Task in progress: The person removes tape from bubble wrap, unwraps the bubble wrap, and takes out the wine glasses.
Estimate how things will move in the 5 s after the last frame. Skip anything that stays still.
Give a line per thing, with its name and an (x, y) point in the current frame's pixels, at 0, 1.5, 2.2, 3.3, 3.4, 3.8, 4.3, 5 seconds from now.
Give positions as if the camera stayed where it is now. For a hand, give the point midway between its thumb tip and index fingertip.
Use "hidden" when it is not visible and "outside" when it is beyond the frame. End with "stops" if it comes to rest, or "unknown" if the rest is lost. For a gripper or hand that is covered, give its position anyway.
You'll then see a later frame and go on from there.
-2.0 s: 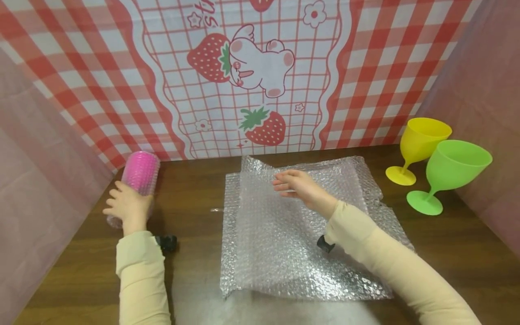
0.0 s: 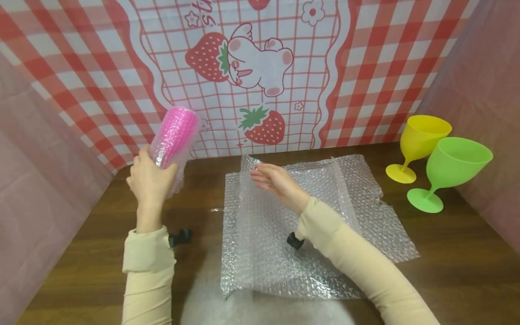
pink plastic wine glass: (172, 144) (247, 144) (263, 151) (287, 176) (289, 180) (294, 185) (301, 196) (305, 208)
pinkish bubble wrap sheet: (171, 152) (243, 152) (261, 160) (289, 185) (291, 188) (296, 195) (303, 206) (308, 220)
left hand: (167, 155) (234, 159) (256, 168) (291, 188) (293, 191) (297, 201) (285, 209) (291, 166)
right hand: (262, 166) (264, 151) (278, 147) (295, 155) (296, 158) (301, 166) (306, 179) (305, 190)

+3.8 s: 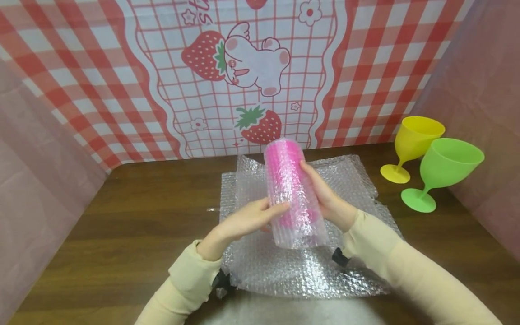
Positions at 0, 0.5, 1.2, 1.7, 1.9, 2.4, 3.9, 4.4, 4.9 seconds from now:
pink plastic wine glass: (291, 185) (297, 195) (301, 207) (304, 210) (304, 211) (305, 211) (304, 208) stops
pinkish bubble wrap sheet: (292, 194) (300, 205) (304, 219) (309, 223) (309, 224) (311, 226) (310, 223) (307, 222) (306, 224)
left hand: (293, 201) (281, 209) (287, 166) (297, 175) (295, 177) (292, 180) (289, 169) (286, 172) (287, 175)
right hand: (298, 166) (302, 178) (301, 189) (301, 195) (302, 195) (304, 197) (308, 193) stops

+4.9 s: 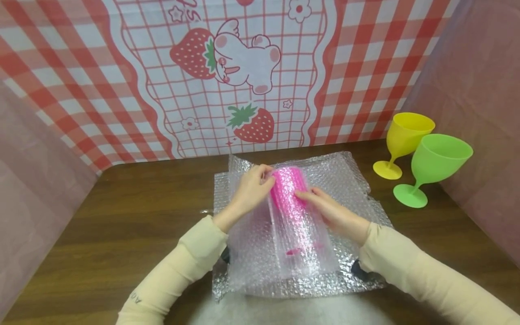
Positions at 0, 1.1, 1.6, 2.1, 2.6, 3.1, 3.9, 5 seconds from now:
left hand: (280, 174) (280, 172) (277, 172) (274, 171) (269, 173) (267, 173) (264, 172) (258, 172)
right hand: (300, 190) (294, 178) (296, 178) (299, 178) (302, 177) (308, 175) (314, 174) (323, 168)

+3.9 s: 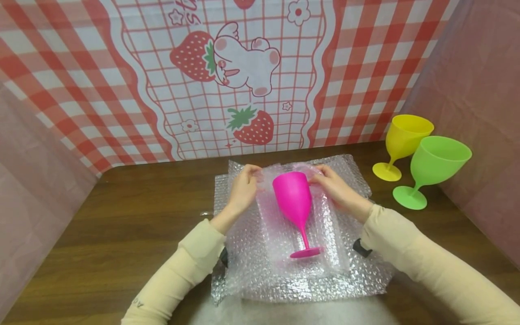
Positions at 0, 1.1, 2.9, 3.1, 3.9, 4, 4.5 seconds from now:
left hand: (263, 174) (258, 174) (244, 177) (244, 179) (244, 181) stops
right hand: (314, 176) (323, 170) unknown

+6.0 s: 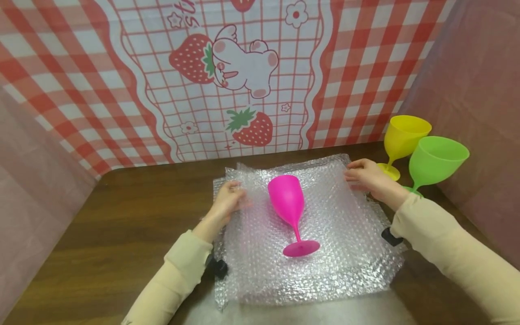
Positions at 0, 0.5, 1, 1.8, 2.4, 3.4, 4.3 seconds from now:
pink plastic wine glass: (291, 212) (291, 212) (291, 212) (290, 211) (290, 211) (298, 204) (314, 183)
right hand: (350, 168) (347, 151) (321, 161) (299, 191) (298, 199) (306, 200) (319, 191)

